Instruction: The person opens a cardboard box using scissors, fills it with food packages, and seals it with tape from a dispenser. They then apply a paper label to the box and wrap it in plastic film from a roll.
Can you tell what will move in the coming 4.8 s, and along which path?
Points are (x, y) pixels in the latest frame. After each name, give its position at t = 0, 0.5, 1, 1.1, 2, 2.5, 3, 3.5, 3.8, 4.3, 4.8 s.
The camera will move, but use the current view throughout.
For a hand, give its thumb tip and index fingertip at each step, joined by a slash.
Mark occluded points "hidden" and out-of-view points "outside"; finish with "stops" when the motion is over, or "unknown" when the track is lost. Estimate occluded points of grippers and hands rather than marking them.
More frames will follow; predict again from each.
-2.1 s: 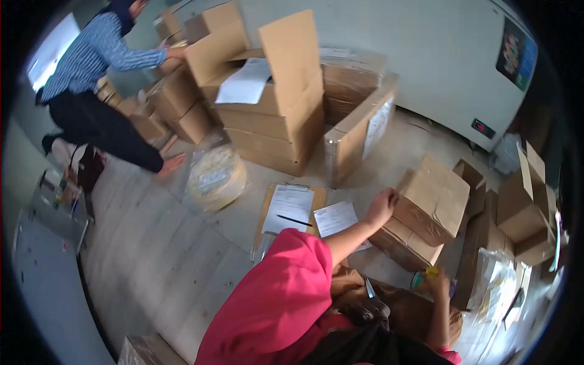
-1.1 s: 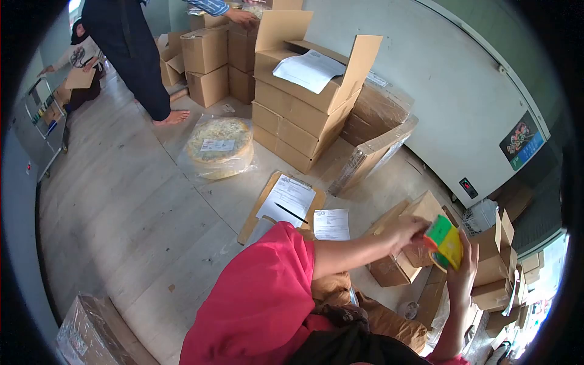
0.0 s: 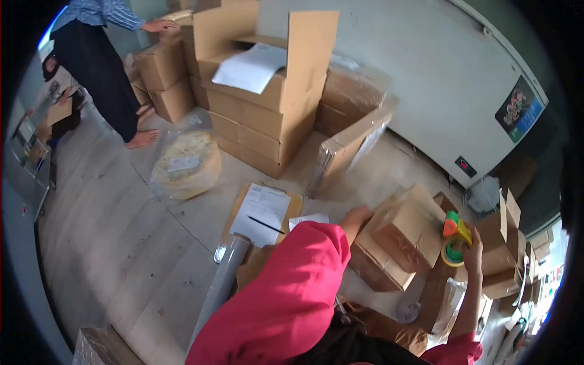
yellow and green tape dispenser: (455, 239) (456, 240) (489, 285) (484, 281) (430, 278) (474, 279) (478, 248) (462, 249) (462, 298) (438, 294) (401, 290)
left hand: (362, 215)/(358, 216) (439, 240)/(443, 207) unknown
right hand: (464, 245)/(465, 223) (465, 249)/(468, 225) (492, 289)/(499, 273) (489, 286)/(492, 272) (437, 273)/(436, 268) (479, 288)/(493, 264) (481, 253)/(490, 225) (474, 257)/(474, 228) (467, 310)/(475, 284) (447, 304)/(449, 283) (403, 303)/(415, 282)

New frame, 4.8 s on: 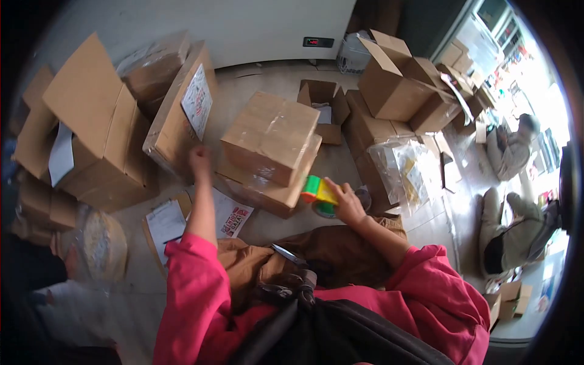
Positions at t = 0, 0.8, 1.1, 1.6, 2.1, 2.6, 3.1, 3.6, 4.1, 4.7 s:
yellow and green tape dispenser: (322, 196) (289, 204) (339, 185) (318, 113) (339, 129) (345, 159) (327, 177) (299, 212) (326, 64) (309, 104)
taped stack of two cardboard boxes: (269, 149) (261, 142) (256, 149) (253, 149) (275, 151) (275, 153) (273, 160) stops
left hand: (209, 147)/(209, 148) (268, 205)/(283, 184) (261, 202)/(265, 189) (223, 168)/(212, 156) (245, 158)/(240, 143) (232, 159)/(235, 153) (247, 164)/(282, 169) (251, 184)/(265, 188) (207, 118)/(211, 125) (225, 159)/(227, 162)
right hand: (337, 204)/(328, 179) (298, 221)/(290, 205) (348, 193)/(337, 180) (325, 120)/(315, 115) (341, 133)/(325, 123) (347, 167)/(338, 159) (349, 197)/(352, 160) (340, 219)/(332, 188) (355, 56)/(325, 29) (326, 99)/(306, 78)

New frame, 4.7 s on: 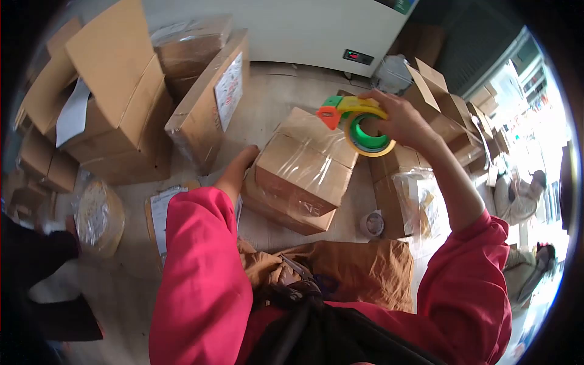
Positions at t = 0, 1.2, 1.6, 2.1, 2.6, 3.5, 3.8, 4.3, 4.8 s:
yellow and green tape dispenser: (360, 123) (358, 193) (352, 195) (351, 216) (409, 220) (352, 126) (397, 185) (404, 244) (355, 224)
left hand: (246, 156)/(248, 159) (254, 137)/(253, 139) (319, 125)/(320, 125) (359, 185)/(339, 192) (375, 199)/(378, 212) (235, 150)/(235, 155) (246, 168)/(246, 170) (226, 162)/(227, 163) (218, 171)/(213, 162)
right hand: (379, 123)/(363, 96) (372, 203)/(365, 183) (365, 205)/(362, 186) (366, 210)/(363, 200) (421, 239)/(430, 213) (372, 126)/(350, 92) (414, 201)/(404, 168) (414, 259)/(418, 236) (372, 240)/(369, 217)

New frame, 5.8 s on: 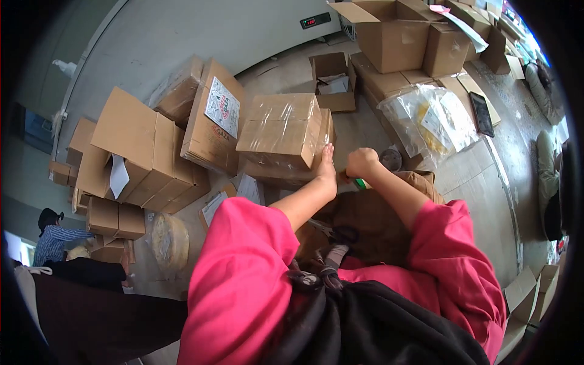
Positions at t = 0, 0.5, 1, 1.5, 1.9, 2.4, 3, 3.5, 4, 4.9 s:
yellow and green tape dispenser: (357, 181) (352, 155) (365, 143) stops
taped stack of two cardboard boxes: (285, 137) (270, 148) (283, 135) (294, 133) stops
printed paper label: (251, 190) (251, 190) (251, 190) (260, 194) (263, 192) (231, 184) (252, 124) (270, 110) (270, 111) (277, 117)
left hand: (332, 183)/(333, 166) (251, 175)/(258, 169) (256, 189)/(259, 182) (243, 193)/(241, 194) (252, 192)/(244, 187) (214, 187)/(211, 180) (239, 98)/(248, 92) (268, 83)/(273, 82) (267, 85)/(275, 75) (266, 155)/(274, 149)
right hand: (353, 174)/(353, 162) (353, 154)/(363, 149) (327, 95)/(319, 102) (334, 189)/(329, 186) (289, 198)/(285, 195) (330, 151)/(336, 149) (290, 131)/(293, 120) (299, 131)/(303, 108) (263, 108)/(262, 93) (267, 121)/(262, 101)

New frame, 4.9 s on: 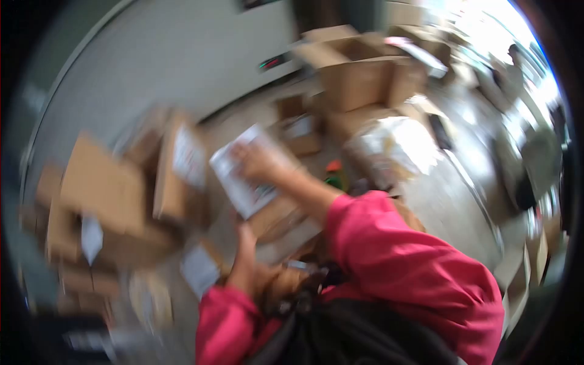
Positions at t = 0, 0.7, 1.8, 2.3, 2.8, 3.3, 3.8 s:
taped stack of two cardboard boxes: (266, 192) (266, 192) (266, 192) (266, 192) (266, 192) (268, 189) (244, 204)
roll of plastic film: hidden (238, 348) (314, 297) (311, 284) (303, 294) (298, 294) (301, 302)
left hand: (241, 208)/(248, 201) (209, 320)/(200, 316) (283, 317)/(280, 307) (282, 321)/(278, 310) (288, 319)/(291, 300) (294, 313)/(291, 297) (288, 312)/(290, 306)
right hand: (242, 175)/(235, 155) (270, 189)/(262, 169) (317, 260)/(311, 251) (325, 191)/(326, 187) (309, 138)/(300, 135) (304, 176)/(299, 169) (281, 252)/(266, 235)

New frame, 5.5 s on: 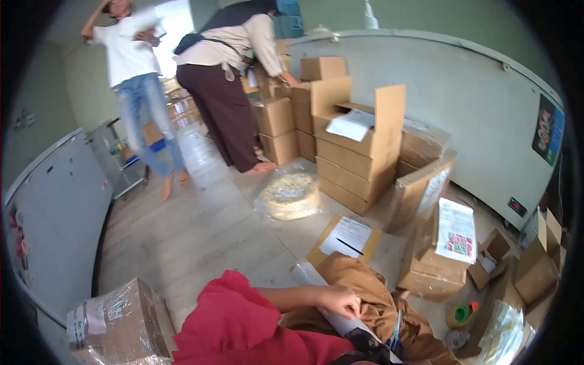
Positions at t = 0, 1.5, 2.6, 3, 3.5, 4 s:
roll of plastic film: hidden (354, 315) (350, 305) (419, 250) (444, 342) (442, 353)

